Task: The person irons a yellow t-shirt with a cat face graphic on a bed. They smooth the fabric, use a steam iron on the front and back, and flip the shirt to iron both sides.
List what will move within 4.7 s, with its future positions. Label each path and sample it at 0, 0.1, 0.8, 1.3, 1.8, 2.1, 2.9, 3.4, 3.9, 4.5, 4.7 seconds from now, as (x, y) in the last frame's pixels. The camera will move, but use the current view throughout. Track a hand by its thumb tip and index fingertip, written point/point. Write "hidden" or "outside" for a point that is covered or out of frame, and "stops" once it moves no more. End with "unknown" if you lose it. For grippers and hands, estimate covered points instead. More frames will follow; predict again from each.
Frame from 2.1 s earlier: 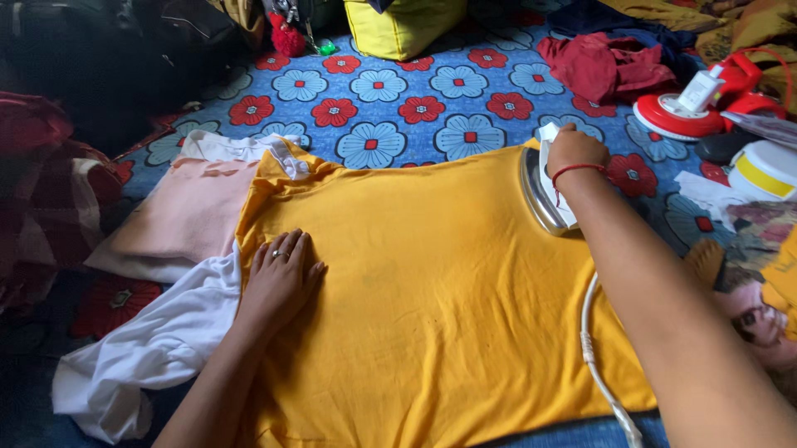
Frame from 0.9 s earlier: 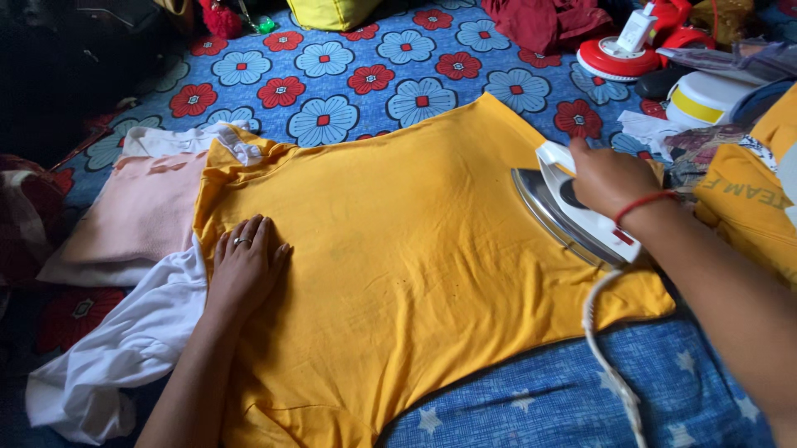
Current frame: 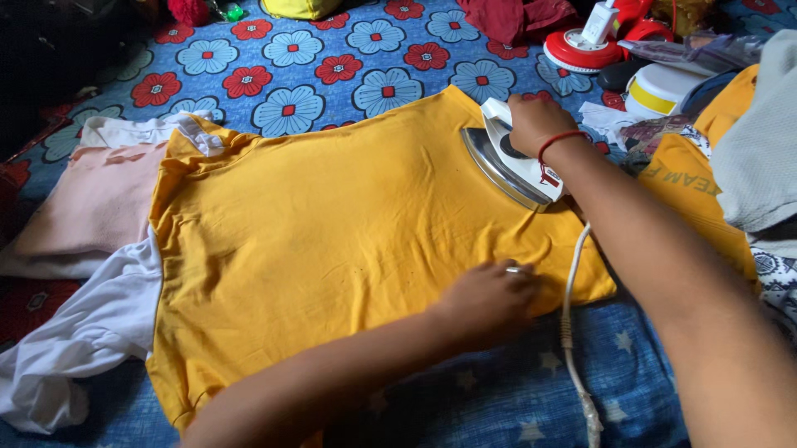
white electric iron: (511, 162) (516, 161) (489, 197) (522, 177) (520, 155) (528, 170) (527, 178) (527, 178) (527, 178) (534, 229) (540, 244)
orange comb: hidden hidden hidden hidden hidden hidden (588, 174) (595, 139) (590, 145) stops
left hand: (528, 318)/(532, 286) (557, 311)/(562, 284) (614, 328)/(621, 308) (491, 281)/(501, 255) (449, 270)/(454, 244) (450, 270)/(456, 244) (454, 273)/(460, 246) (452, 271)/(458, 245) (446, 269)/(453, 243) stops
right hand: (520, 128)/(517, 112) (523, 133)/(522, 114) (484, 167)/(482, 149) (533, 140)/(532, 124) (527, 123)/(536, 101) (518, 140)/(526, 140) (583, 160)/(596, 162) (593, 110)/(606, 101) (516, 108)/(528, 131) (523, 197)/(543, 188) (538, 213)/(554, 196)

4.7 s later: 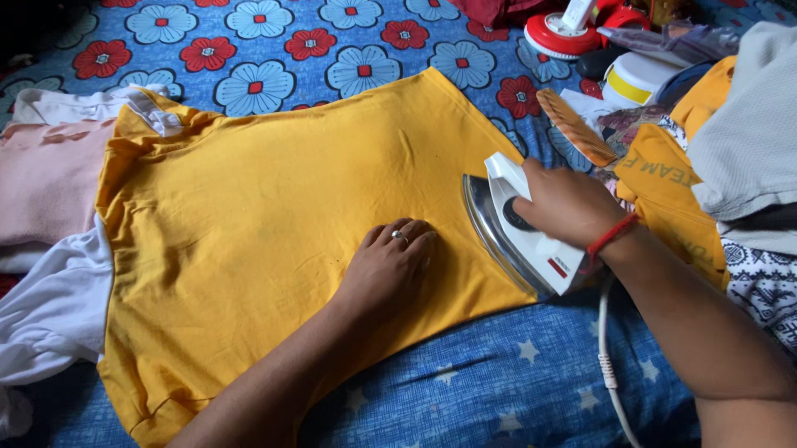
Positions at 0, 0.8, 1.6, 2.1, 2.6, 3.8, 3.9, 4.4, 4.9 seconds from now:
white electric iron: (523, 230) (553, 245) (446, 162) (448, 159) (496, 205) (363, 226) (369, 230) (424, 249) (454, 261)
left hand: (426, 259)/(432, 233) (424, 260)/(431, 234) (449, 313)/(458, 284) (403, 277)/(409, 246) (398, 275)/(405, 237) (246, 226)/(257, 199) (246, 226)/(256, 198) stops
right hand: (523, 200)/(537, 183) (539, 222)/(544, 194) (441, 131)/(445, 117) (446, 137)/(444, 115) (490, 186)/(481, 166) (353, 206)/(340, 187) (359, 210)/(344, 192) (415, 238)/(396, 214) (456, 252)/(432, 229)

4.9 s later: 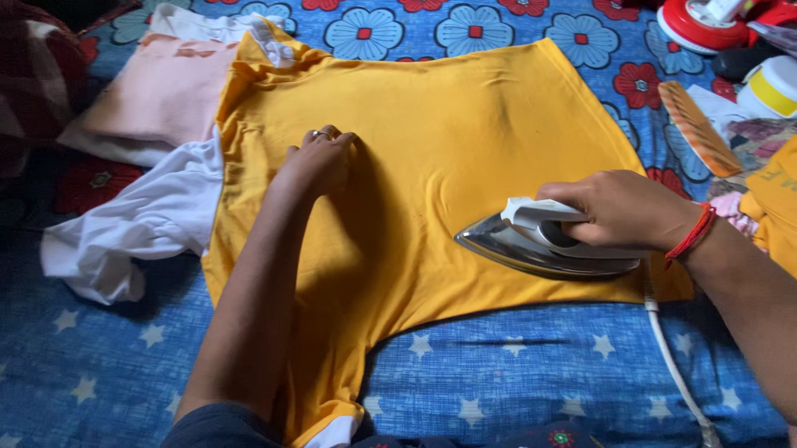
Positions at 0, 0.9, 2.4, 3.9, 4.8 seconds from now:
white electric iron: (548, 240) (588, 258) (508, 244) (425, 252) (487, 216)
right hand: (558, 230)/(534, 201) (600, 247)/(580, 215) (520, 230)/(502, 214) (420, 240)/(420, 225) (491, 187)/(498, 175)

